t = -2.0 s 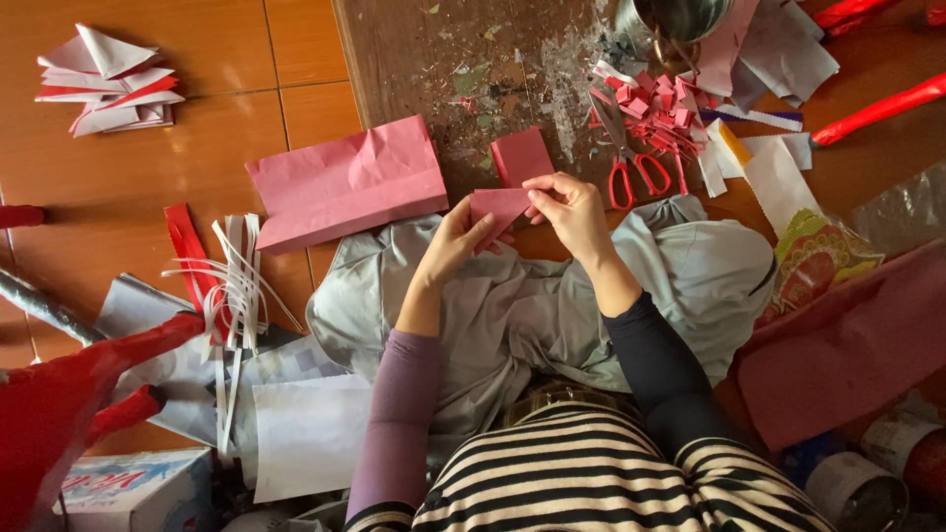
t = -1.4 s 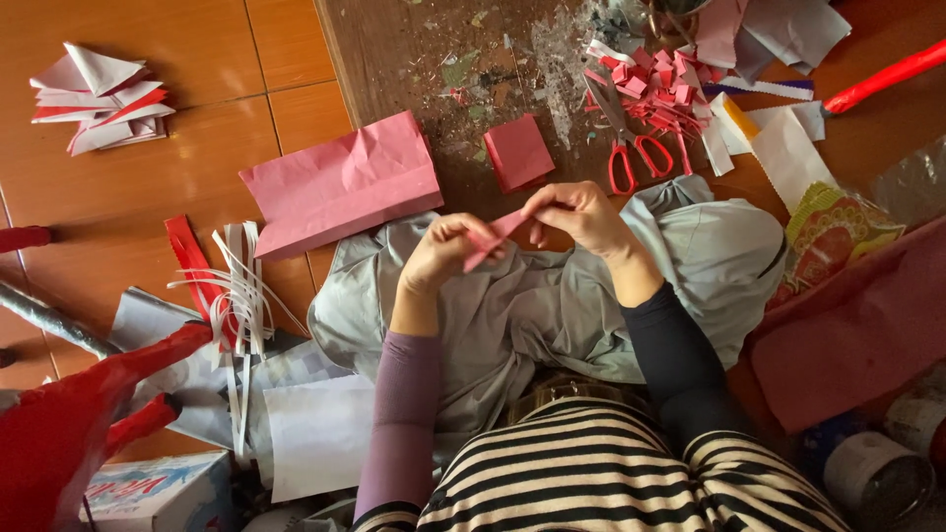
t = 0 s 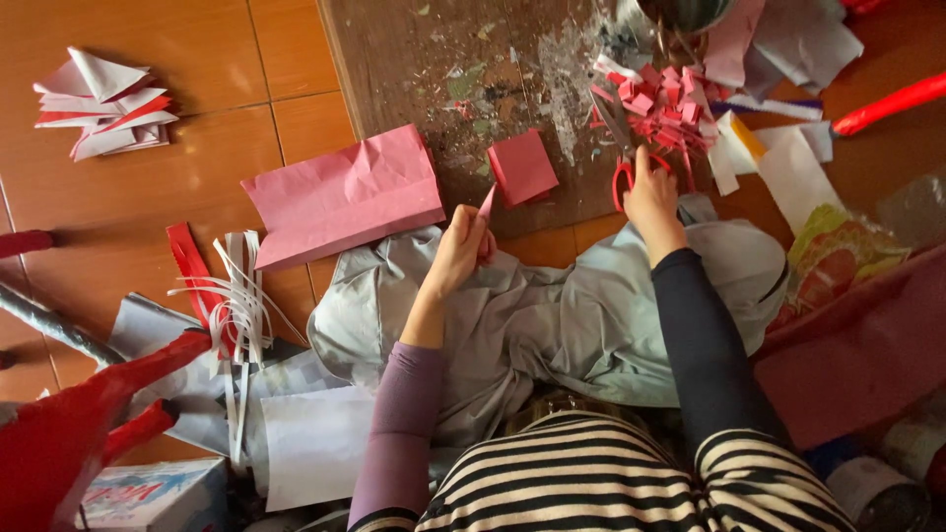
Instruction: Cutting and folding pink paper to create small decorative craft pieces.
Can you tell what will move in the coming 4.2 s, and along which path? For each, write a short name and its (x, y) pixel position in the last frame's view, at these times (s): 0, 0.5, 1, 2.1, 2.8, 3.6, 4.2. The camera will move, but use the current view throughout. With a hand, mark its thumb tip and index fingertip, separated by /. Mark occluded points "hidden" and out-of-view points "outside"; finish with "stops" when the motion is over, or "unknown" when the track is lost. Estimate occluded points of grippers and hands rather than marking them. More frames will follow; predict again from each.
red-handled scissors: (627, 151) (605, 189) (511, 251) (488, 255) (501, 266) (494, 242) (498, 243)
folded pink paper triangle: (486, 214) (468, 212) (459, 215) (473, 216) (447, 210) (473, 223) (475, 225)
left hand: (484, 216)/(486, 224) (463, 206)/(469, 200) (453, 201)/(451, 199) (467, 214)/(471, 212) (447, 218)/(444, 219) (472, 212)/(469, 213) (478, 220)/(472, 215)
right hand: (622, 188)/(640, 143) (596, 213)/(601, 203) (517, 248)/(506, 253) (492, 265)/(488, 255) (500, 279)/(501, 276) (491, 260)/(495, 251) (506, 266)/(503, 255)

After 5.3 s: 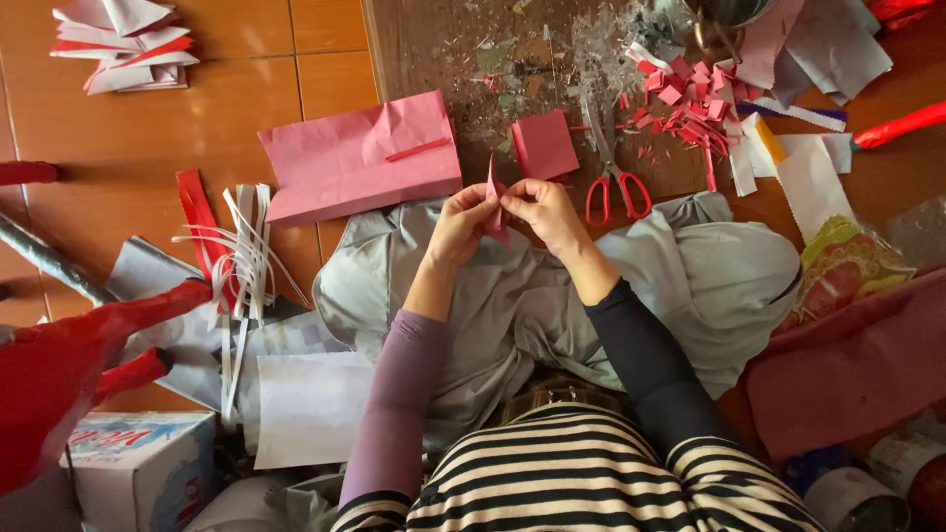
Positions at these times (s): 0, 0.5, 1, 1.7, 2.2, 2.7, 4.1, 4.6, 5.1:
folded pink paper triangle: (494, 204) (488, 196) (472, 172) hidden hidden hidden hidden hidden hidden
folded pink paper square: (544, 145) (544, 145) (544, 145) (544, 145) (544, 145) (547, 150) (557, 208) stops
thin red paper strip: (418, 149) (418, 149) (418, 149) (424, 153) (658, 89) hidden hidden hidden hidden
left hand: (492, 195)/(500, 192) (467, 175)/(496, 173) (458, 178)/(455, 160) (462, 194)/(437, 168) (475, 193)/(468, 170) (525, 182)/(503, 165) (548, 205)/(553, 180) (549, 199)/(554, 182) (547, 197)/(551, 187)
right hand: (503, 196)/(500, 199) (623, 133)/(627, 133) (489, 187)/(485, 190) (441, 141)/(442, 133) (638, 107)/(645, 101) (556, 176)/(557, 157) (567, 190)/(577, 157) (574, 173)/(574, 167) (562, 178)/(567, 162)

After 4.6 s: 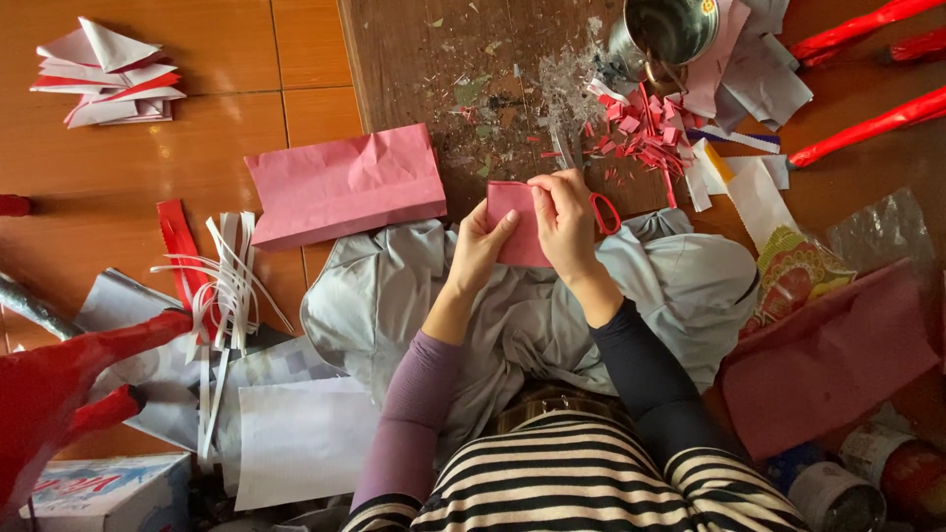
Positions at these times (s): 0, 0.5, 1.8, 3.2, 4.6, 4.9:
red-handled scissors: (575, 171) (575, 171) (579, 193) (523, 263) (521, 272) (515, 271)
folded pink paper square: (519, 223) (518, 224) (464, 189) (460, 193) (464, 201) (464, 202)
left hand: (514, 213)/(518, 198) (513, 212)/(515, 203) (454, 199)/(463, 194) (459, 196)/(464, 196) (463, 203)/(469, 203) (466, 209)/(471, 214)
right hand: (535, 187)/(534, 181) (525, 191)/(528, 176) (574, 226)/(587, 194) (520, 294)/(515, 268) (512, 295)/(518, 281) (508, 295)/(514, 285)

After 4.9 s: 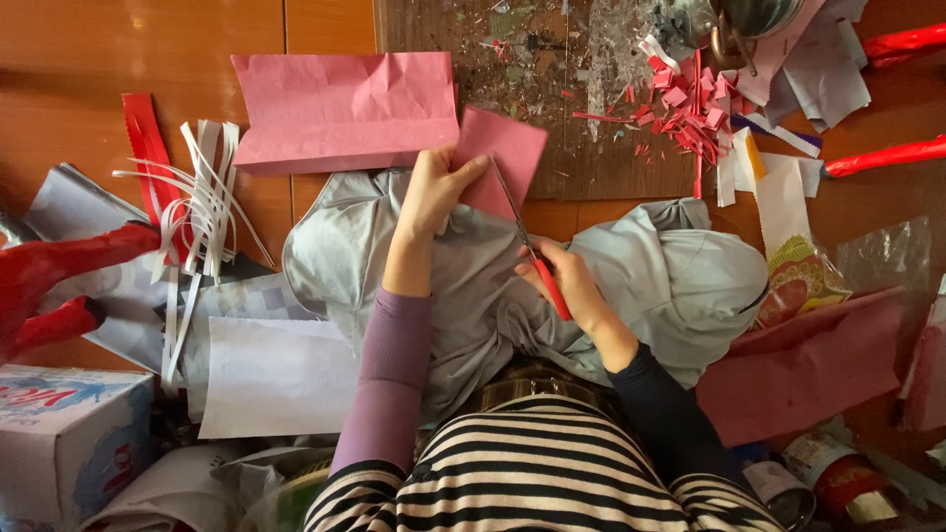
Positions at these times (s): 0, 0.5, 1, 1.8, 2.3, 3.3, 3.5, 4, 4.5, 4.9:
red-handled scissors: (529, 244) (525, 224) (515, 211) (521, 206) (566, 170) (620, 157) (603, 157) (601, 154) (557, 160) (558, 175)
folded pink paper square: (498, 161) (505, 163) (502, 171) (498, 167) (508, 221) (540, 183) (543, 183) (544, 193) (526, 200) (520, 193)
left hand: (486, 162)/(489, 167) (491, 156)/(485, 135) (485, 161)/(479, 132) (483, 161)/(475, 132) (513, 201)/(525, 158) (513, 188)/(535, 181) (505, 197)/(538, 181) (530, 191)/(534, 188) (517, 193)/(516, 218) (513, 193)/(513, 200)
right hand: (515, 267)/(522, 256) (510, 239)/(511, 243) (501, 216)/(503, 229) (512, 212)/(513, 229) (533, 203)/(545, 181) (574, 179)/(594, 151) (567, 180)/(581, 157) (554, 180)/(579, 160) (535, 189)/(551, 164) (537, 196)/(555, 176)

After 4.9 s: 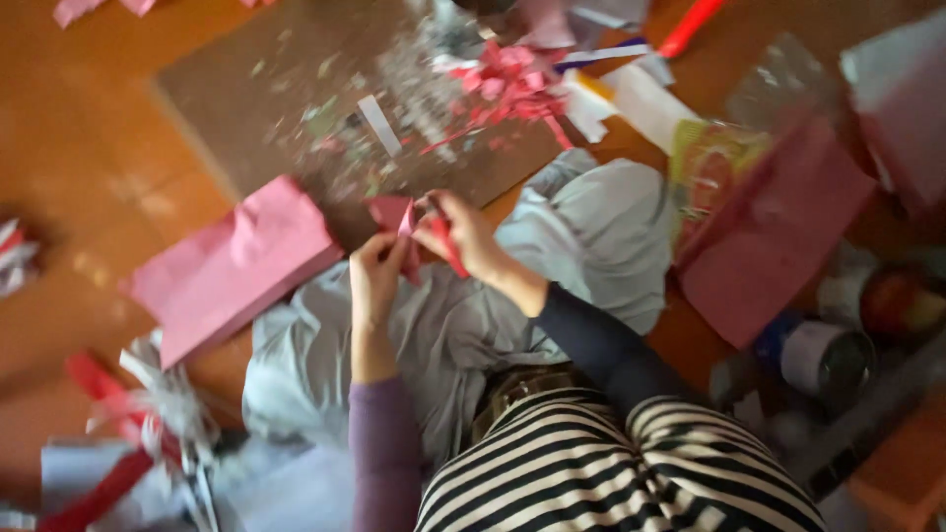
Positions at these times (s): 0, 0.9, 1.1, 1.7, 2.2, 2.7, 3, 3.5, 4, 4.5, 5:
red-handled scissors: (424, 204) (406, 260) (404, 259) (404, 263) (409, 262) (417, 232) (406, 215) (413, 214) (469, 129) (482, 151) (461, 178)
folded pink paper square: (406, 236) (398, 234) (399, 233) (388, 238) (397, 237) (393, 236) (404, 240) (412, 239) (355, 224) (364, 230) (371, 207)
left hand: (402, 240)/(409, 244) (388, 228)/(387, 222) (389, 227)/(390, 223) (379, 231)/(381, 233) (395, 238)/(381, 233) (389, 234)/(392, 228) (401, 236)/(407, 234) (407, 235)/(416, 235) (324, 224)/(348, 215) (349, 227)/(356, 218) (356, 223)/(355, 213)
right hand: (418, 232)/(423, 206) (419, 273)/(428, 260) (416, 272)/(428, 263) (422, 277)/(419, 265) (430, 278)/(430, 266) (425, 258)/(425, 241) (413, 241)/(415, 219) (418, 241)/(422, 222) (482, 143)/(481, 133) (495, 171)/(500, 130) (385, 217)/(379, 216)

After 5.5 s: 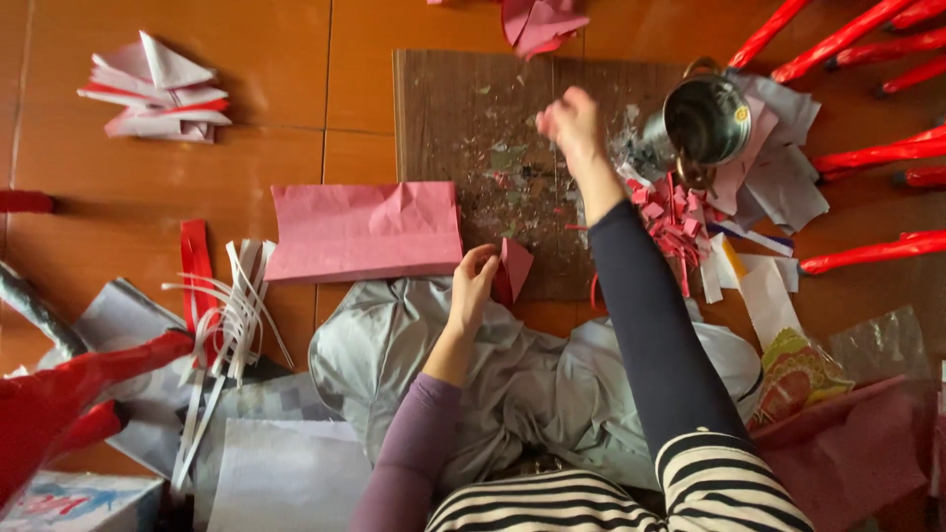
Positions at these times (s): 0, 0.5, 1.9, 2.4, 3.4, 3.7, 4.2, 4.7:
folded pink paper triangle: (514, 267) (520, 265) (563, 307) (555, 322) (555, 332) (557, 331) (557, 327) (564, 306)
left hand: (494, 256)/(495, 245) (506, 268)/(490, 253) (540, 299)/(536, 289) (544, 313)/(546, 308) (549, 314)/(558, 312) (551, 316)/(559, 312) (551, 313)/(560, 310) (544, 307)/(559, 297)
right hand: (551, 111)/(552, 105) (535, 290)/(534, 270) (586, 319)/(587, 290) (573, 326)/(576, 306) (575, 322)/(577, 313) (571, 323)/(574, 308) (568, 317)/(575, 308) (577, 313)/(577, 300)

